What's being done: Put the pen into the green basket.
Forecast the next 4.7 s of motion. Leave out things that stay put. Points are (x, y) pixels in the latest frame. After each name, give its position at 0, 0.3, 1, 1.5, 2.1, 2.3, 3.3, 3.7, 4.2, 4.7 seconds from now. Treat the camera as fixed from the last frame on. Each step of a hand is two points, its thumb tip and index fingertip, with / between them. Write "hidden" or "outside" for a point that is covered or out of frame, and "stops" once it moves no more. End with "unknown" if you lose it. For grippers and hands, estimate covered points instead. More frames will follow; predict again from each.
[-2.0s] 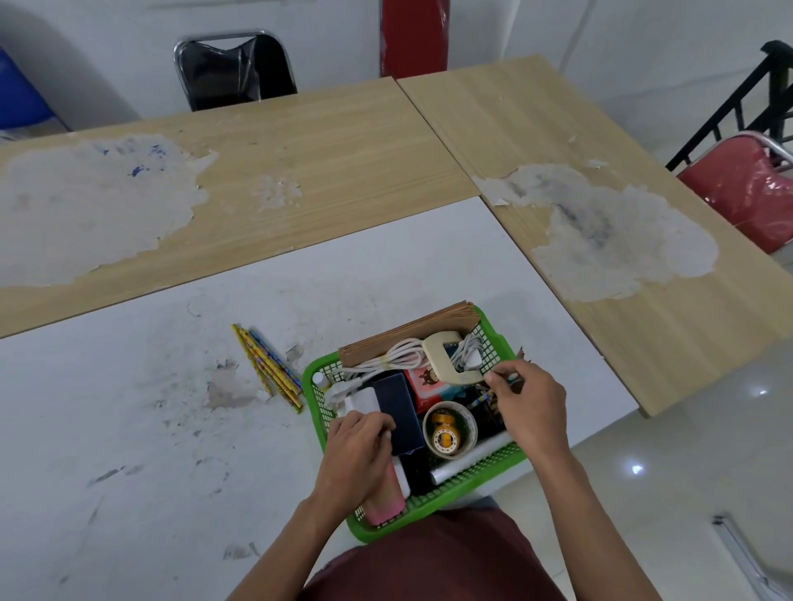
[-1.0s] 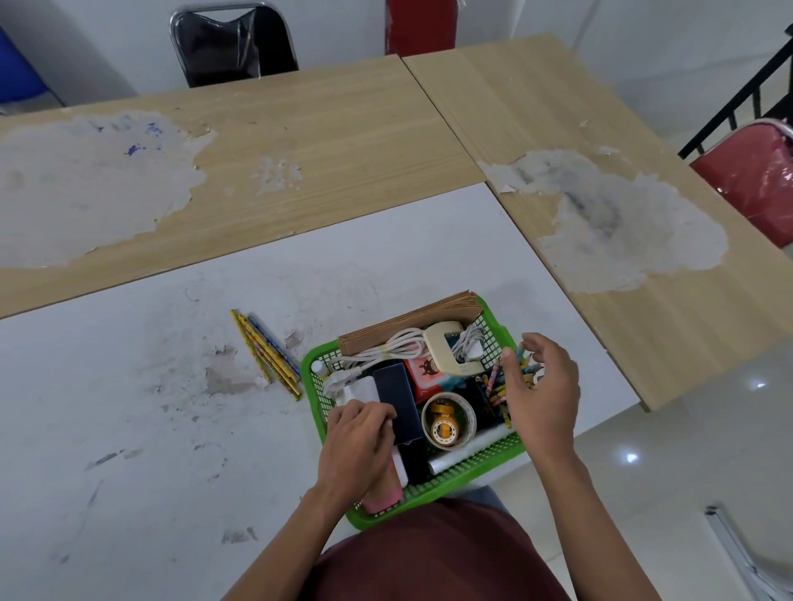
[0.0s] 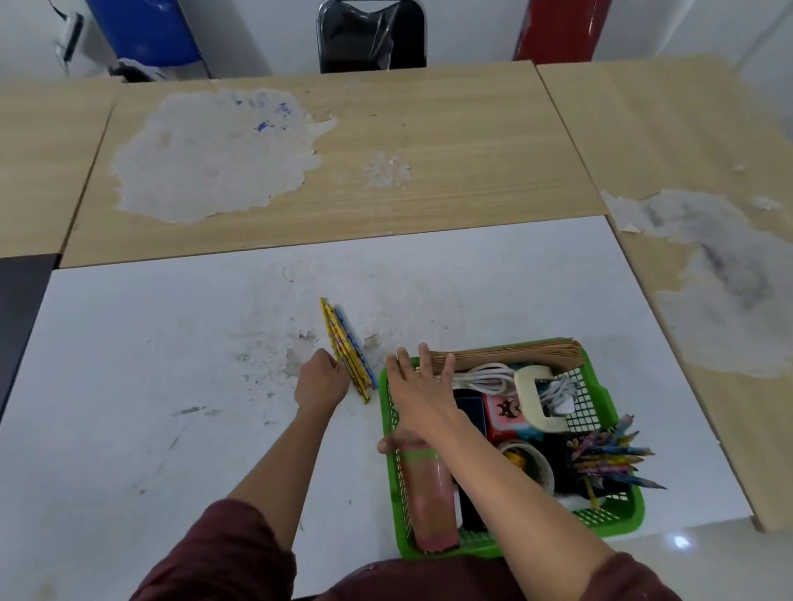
yellow pencil: (331, 331) (329, 335) (423, 368) (708, 477) (640, 478) hidden hidden hidden hidden hidden
short yellow-orange pencil: hidden hidden (349, 373) (349, 373) (349, 373) (349, 373) (344, 365) (347, 372) (441, 377) (685, 492)
left hand: (340, 363)/(334, 369) (334, 375)/(327, 379) (397, 418)/(400, 420) (487, 476)/(492, 484) (492, 478)/(496, 485) (478, 465)/(485, 471) (353, 390)/(347, 399) (357, 397)/(348, 400) (425, 427)/(433, 418) (530, 493)/(533, 478)
right hand: (376, 444)/(393, 351) (378, 446)/(394, 351) (423, 382)/(413, 336) (667, 458)/(646, 453) (625, 471)/(649, 453) (565, 450)/(569, 429) (376, 430)/(399, 349) (374, 429)/(399, 349) (435, 400)/(433, 389) (673, 491)/(664, 497)

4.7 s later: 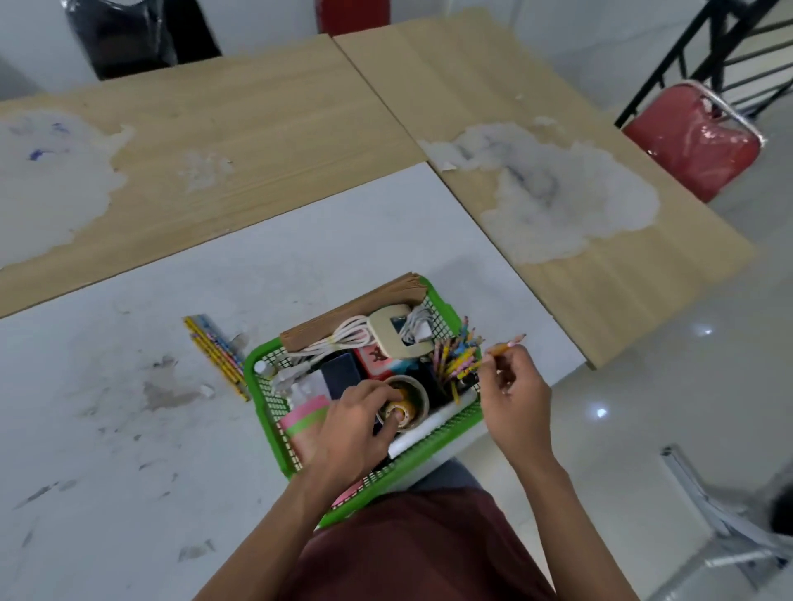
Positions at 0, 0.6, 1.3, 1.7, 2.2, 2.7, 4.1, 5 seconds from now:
yellow pencil: (219, 366) (219, 366) (219, 366) (214, 362) (256, 319) (438, 297) hidden hidden
yellow pencil: (213, 351) (213, 351) (213, 351) (213, 351) (213, 351) (213, 351) (213, 351) (198, 342)
left hand: (397, 412)/(401, 400) (341, 405)/(347, 398) (223, 389)/(219, 391) (240, 382)/(238, 397) (263, 370)/(267, 364) (402, 366)/(398, 356) (220, 404)/(225, 403) (216, 374)/(214, 376)
right hand: (488, 359)/(484, 365) (414, 338)/(416, 320) (261, 366)/(249, 344) (261, 363)/(245, 345) (260, 335)/(253, 327) (437, 269)/(437, 282) (260, 344)/(248, 351) (261, 343)/(247, 350)

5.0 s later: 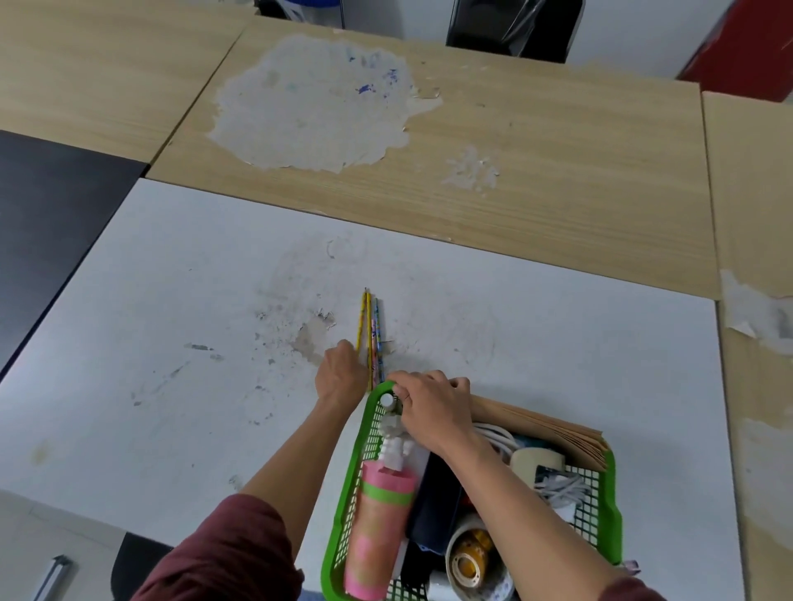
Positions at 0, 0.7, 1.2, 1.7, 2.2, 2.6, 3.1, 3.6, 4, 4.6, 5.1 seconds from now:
yellow pencil: (361, 326) (549, 488) outside hidden hidden hidden hidden hidden hidden hidden hidden
yellow pencil: (370, 338) (370, 338) (370, 338) (370, 338) (370, 338) (364, 327) (365, 320) (510, 483) outside hidden hidden
left hand: (352, 364)/(350, 364) (476, 516)/(480, 499) (455, 524)/(462, 523) (443, 493)/(452, 496) (343, 391)/(347, 395) (365, 366)/(354, 369) (360, 366)/(353, 368) (437, 507)/(440, 503) (455, 545)/(457, 558) (513, 582)/(522, 590) (392, 496)/(337, 467)
right hand: (404, 382)/(388, 374) (545, 469)/(536, 481) outside (534, 513)/(533, 493) (396, 391)/(397, 367) (392, 379)/(394, 373) (391, 380)/(393, 372) (500, 476)/(488, 479) outside (641, 571)/(630, 545) (442, 410)/(431, 412)

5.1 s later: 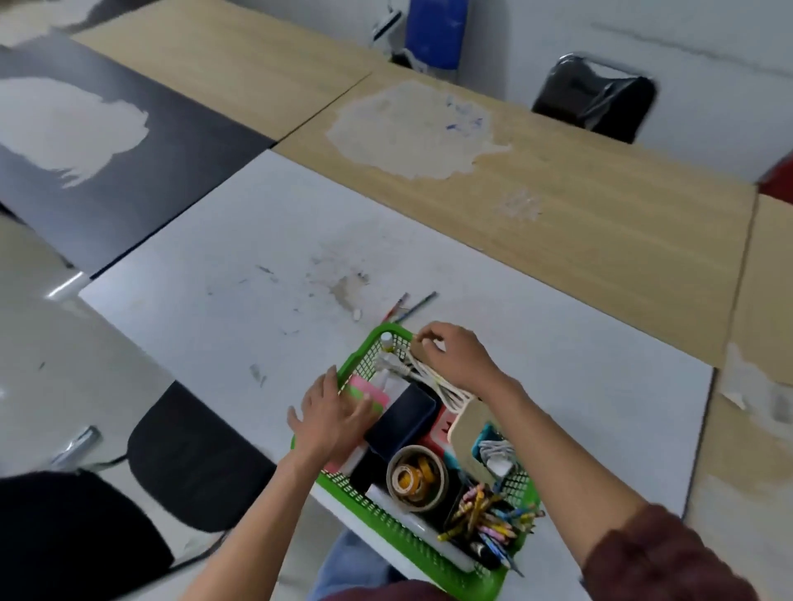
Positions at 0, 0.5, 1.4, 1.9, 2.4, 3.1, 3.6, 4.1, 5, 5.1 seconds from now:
blue patterned pencil: (416, 307) (408, 319) (414, 463) (464, 502) hidden hidden hidden hidden hidden hidden
short red-pink pencil: (395, 309) (395, 309) (395, 309) (395, 309) (395, 309) (395, 309) (383, 320) (397, 302) (455, 524) (458, 526)
left hand: (367, 394)/(335, 365) (372, 394)/(338, 364) (425, 465)/(429, 470) (468, 507)/(456, 516) (478, 512)/(468, 483) (390, 359)/(375, 332) (390, 361)/(371, 331) (398, 323)/(401, 321) (463, 534)/(468, 538) (464, 539)/(464, 535)
right hand: (427, 341)/(418, 343) (416, 321)/(408, 314) (475, 404)/(468, 394) (479, 422)/(471, 400) (481, 423)/(472, 397) (421, 342)/(410, 338) (403, 310)/(392, 307) (412, 325)/(410, 320) (534, 483)/(535, 467) (530, 481)/(535, 468)

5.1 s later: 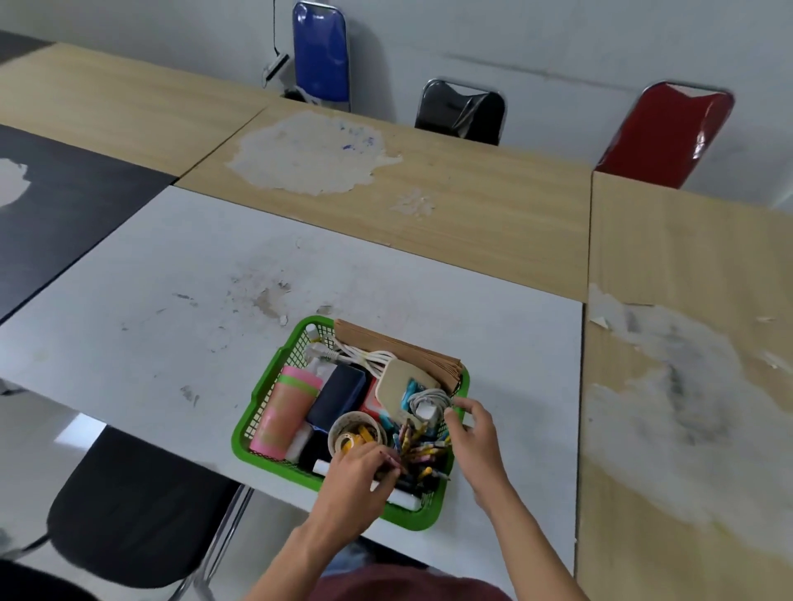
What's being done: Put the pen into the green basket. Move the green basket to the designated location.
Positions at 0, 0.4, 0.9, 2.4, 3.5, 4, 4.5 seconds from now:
green plastic basket: (354, 419) (354, 419) (355, 419) outside hidden hidden hidden
left hand: (399, 469)/(400, 467) (394, 448)/(379, 422) (283, 377)/(265, 362) outside/(776, 502) unknown
right hand: (445, 408)/(449, 399) (440, 407)/(452, 402) (428, 418)/(442, 437) unknown

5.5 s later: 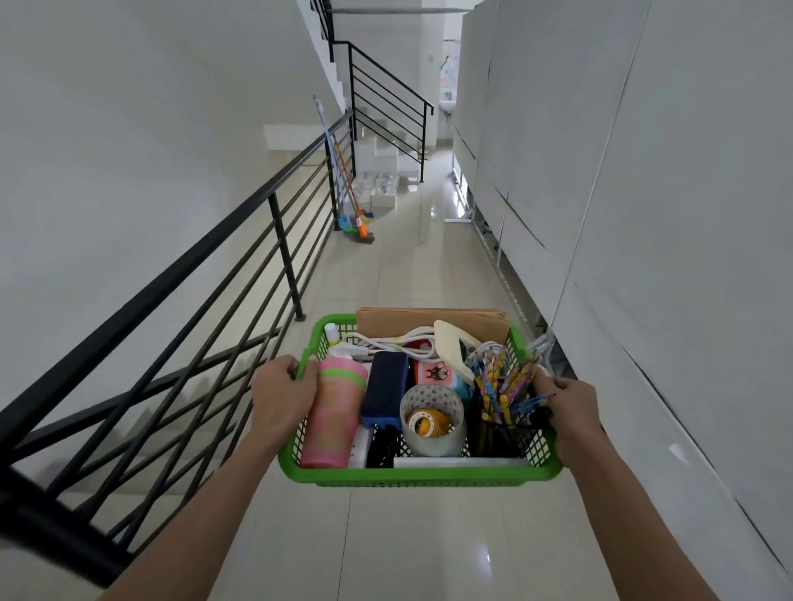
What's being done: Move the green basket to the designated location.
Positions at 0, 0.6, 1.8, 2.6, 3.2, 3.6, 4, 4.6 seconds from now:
green plastic basket: (418, 399) (412, 284) (416, 215) (429, 213) (449, 220) (462, 238) (469, 280) (481, 321)
left hand: (311, 357)/(297, 390) (343, 260)/(336, 274) (390, 196)/(382, 200) (421, 193)/(413, 197) (448, 206)/(442, 209) (468, 224)/(461, 228) (477, 265)/(469, 268) (486, 303)/(482, 304)
right hand: (529, 362)/(533, 396) (483, 263)/(483, 281) (462, 216)/(460, 226) (460, 223)/(453, 225) (468, 234)/(459, 233) (476, 253)/(463, 252) (480, 297)/(468, 296) (495, 336)/(489, 340)

